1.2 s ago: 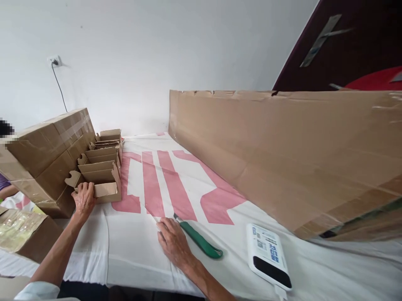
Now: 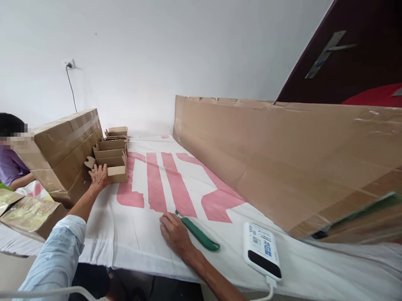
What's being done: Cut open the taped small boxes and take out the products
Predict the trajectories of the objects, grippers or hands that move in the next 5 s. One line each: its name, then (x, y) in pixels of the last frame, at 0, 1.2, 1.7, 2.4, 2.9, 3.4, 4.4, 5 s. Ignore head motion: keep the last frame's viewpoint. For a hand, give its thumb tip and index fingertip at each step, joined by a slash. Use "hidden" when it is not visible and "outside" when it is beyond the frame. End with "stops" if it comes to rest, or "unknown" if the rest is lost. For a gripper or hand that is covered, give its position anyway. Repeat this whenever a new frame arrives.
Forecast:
open empty small cardboard box: (111, 170) (105, 177) stops
small cardboard box with yellowish tape: (35, 217) (42, 223) (67, 223) (104, 223) (115, 225) (118, 227) (121, 240) (121, 241)
green utility knife: (199, 233) (187, 225) (197, 215) (187, 218) (165, 228) (153, 237) (149, 237) (118, 239)
left hand: (108, 182)/(107, 167) (61, 227)/(50, 221) unknown
right hand: (164, 224)/(160, 225) (187, 226)/(189, 226) (195, 217)/(195, 216) (185, 220)/(184, 217) (163, 220)/(161, 223) (151, 224)/(149, 224) (151, 233)/(149, 227) (128, 233)/(120, 230)

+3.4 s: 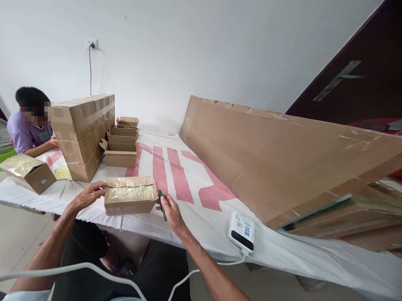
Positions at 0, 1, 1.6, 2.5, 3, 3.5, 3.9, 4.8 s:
small cardboard box with yellowish tape: (131, 196) (134, 205) stops
green utility knife: (162, 204) (164, 199) (141, 195) (130, 191) (139, 192) (180, 180) (177, 203) (194, 214)
left hand: (108, 192)/(111, 191) (116, 206)/(119, 196) (113, 207)/(118, 197) (112, 208)/(115, 203) (114, 207)/(113, 210) (115, 205)/(115, 206) (116, 203)/(119, 201) (117, 200)/(118, 199)
right hand: (161, 195)/(156, 198) (163, 199)/(159, 197) (143, 197)/(136, 195) (131, 193)/(137, 194) (142, 192)/(147, 194) (178, 183)/(177, 185) (177, 202)/(175, 202) (157, 203)/(160, 204)

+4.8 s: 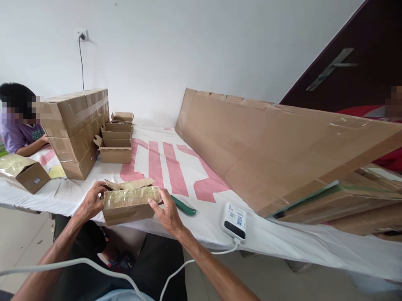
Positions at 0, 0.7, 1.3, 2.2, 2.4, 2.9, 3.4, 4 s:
green utility knife: (183, 207) (183, 207) (166, 182) (131, 191) (149, 185) (177, 202) (186, 207) (186, 207)
left hand: (112, 197)/(112, 196) (113, 204)/(117, 199) (113, 206)/(120, 198) (113, 208)/(119, 198) (113, 209)/(120, 200) (117, 215)/(120, 198) (112, 213)/(115, 195) (111, 194)/(111, 193)
right hand: (151, 198)/(154, 199) (156, 193)/(156, 195) (169, 188)/(165, 190) (136, 190)/(146, 197) (151, 182)/(157, 190) (179, 204)/(179, 203) (145, 223)/(141, 205) (141, 193)/(152, 200)

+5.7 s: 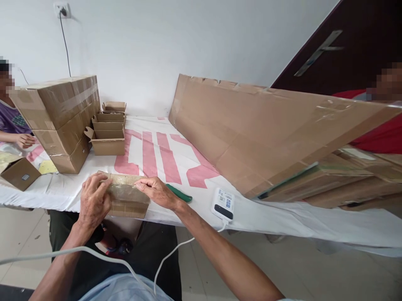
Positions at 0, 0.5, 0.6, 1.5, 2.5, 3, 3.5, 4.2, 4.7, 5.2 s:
left hand: (102, 192)/(114, 182) (98, 194)/(91, 189) (98, 195)/(90, 193) (98, 197)/(101, 199) (96, 201)/(100, 201) (96, 202)/(100, 201) (94, 202)/(101, 202) (99, 199)/(101, 205) (100, 201)/(102, 205) (98, 204)/(101, 209)

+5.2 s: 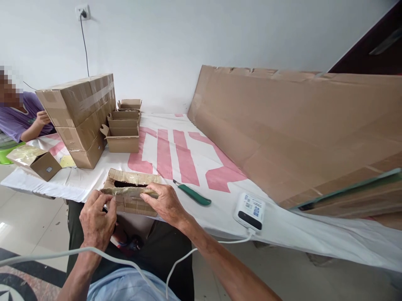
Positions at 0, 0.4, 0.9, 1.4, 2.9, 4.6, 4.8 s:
small cardboard box with yellowish tape: (132, 194) (132, 194) (132, 194) (131, 195) (126, 194) (145, 188) (146, 189)
left hand: (111, 197)/(113, 202) (116, 196)/(116, 199) (116, 198)/(115, 202) (87, 196)/(88, 199) (106, 192)/(107, 200) (134, 212)/(123, 205) (133, 211)/(123, 205)
right hand: (143, 195)/(147, 200) (144, 194)/(148, 200) (144, 194)/(148, 200) (144, 202)/(140, 200) (112, 190)/(106, 189) (132, 189)/(137, 192) (135, 197)/(139, 196)

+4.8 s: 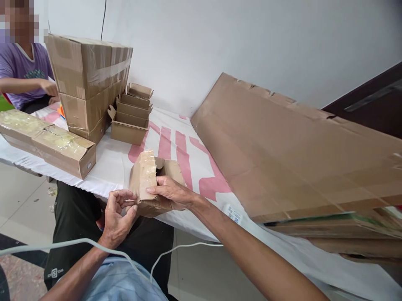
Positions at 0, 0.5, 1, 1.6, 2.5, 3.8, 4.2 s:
left hand: (138, 206)/(127, 198) (142, 207)/(132, 199) (140, 206)/(139, 208) (149, 199)/(142, 205) (148, 199)/(141, 206) (152, 201)/(145, 208) (153, 202)/(146, 208)
right hand: (144, 192)/(145, 191) (146, 197)/(153, 197) (153, 197)/(162, 196) (154, 196)/(164, 197) (154, 193)/(164, 198) (153, 196)/(166, 198) (151, 192)/(164, 199)

